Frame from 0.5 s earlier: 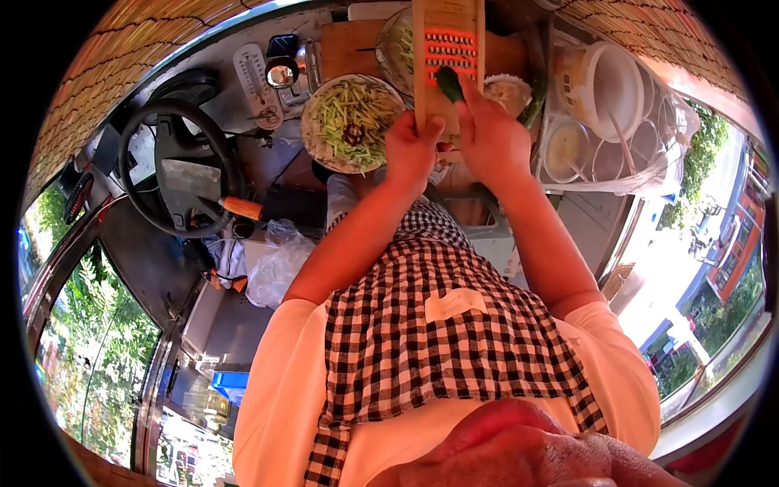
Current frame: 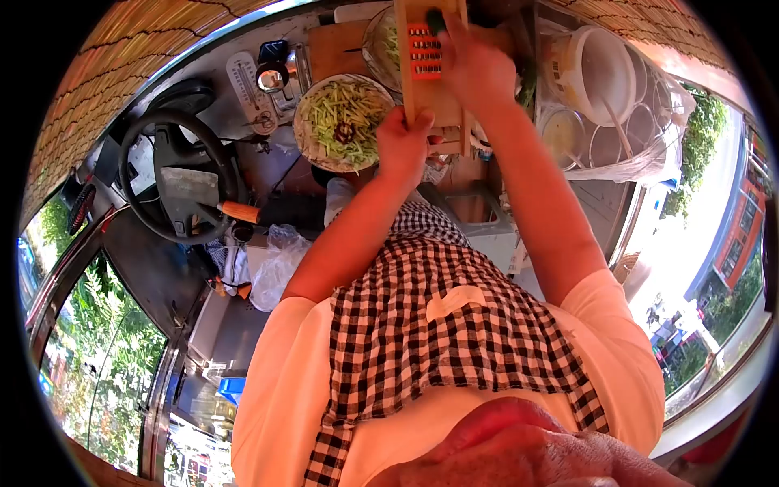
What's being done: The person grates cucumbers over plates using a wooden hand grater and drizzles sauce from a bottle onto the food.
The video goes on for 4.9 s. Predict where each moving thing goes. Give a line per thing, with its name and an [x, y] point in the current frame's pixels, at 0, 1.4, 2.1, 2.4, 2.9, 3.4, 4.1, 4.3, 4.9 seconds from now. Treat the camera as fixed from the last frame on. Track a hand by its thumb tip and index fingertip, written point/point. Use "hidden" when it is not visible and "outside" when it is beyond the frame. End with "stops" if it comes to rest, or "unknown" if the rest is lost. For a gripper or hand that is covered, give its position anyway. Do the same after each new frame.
short green cucumber piece: [436, 22] [452, 37] [433, 23] [433, 76] [425, 63] [433, 76] [441, 91] [441, 87] [436, 43]
right hand: [443, 40]/[447, 19] [460, 44]/[462, 29] [436, 35]/[455, 30] [433, 81]/[451, 68] [427, 75]/[446, 62] [438, 84]/[452, 72] [448, 102]/[460, 89] [446, 100]/[459, 88] [437, 50]/[452, 42]

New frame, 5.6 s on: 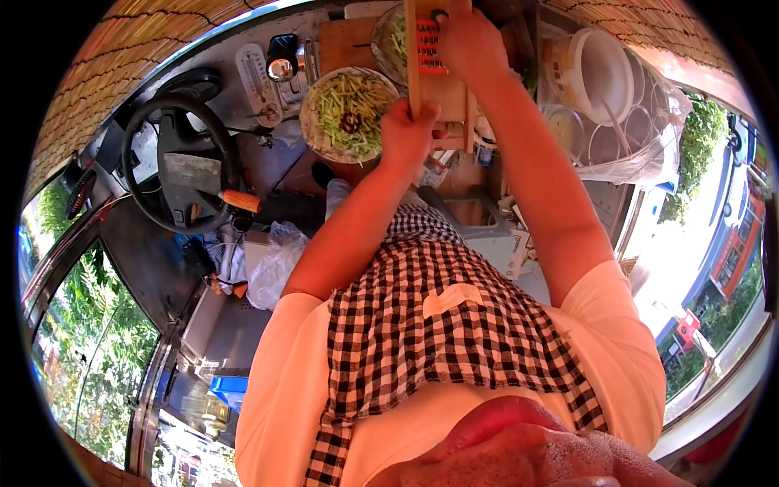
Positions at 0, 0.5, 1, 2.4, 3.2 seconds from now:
wooden grater with orange blade plate: [438, 52] [441, 51] [441, 52] [370, 88] [318, 121]
short green cucumber piece: [438, 16] [438, 60] [439, 70] [506, 60] hidden
left hand: [435, 104]/[433, 107] [436, 105]/[434, 105] [434, 105]/[431, 107] [348, 163]/[352, 152] [315, 214]/[319, 196]
right hand: [443, 18]/[457, 12] [439, 69]/[452, 63] [442, 71]/[454, 64] [521, 66]/[513, 66] [443, 60]/[437, 55]

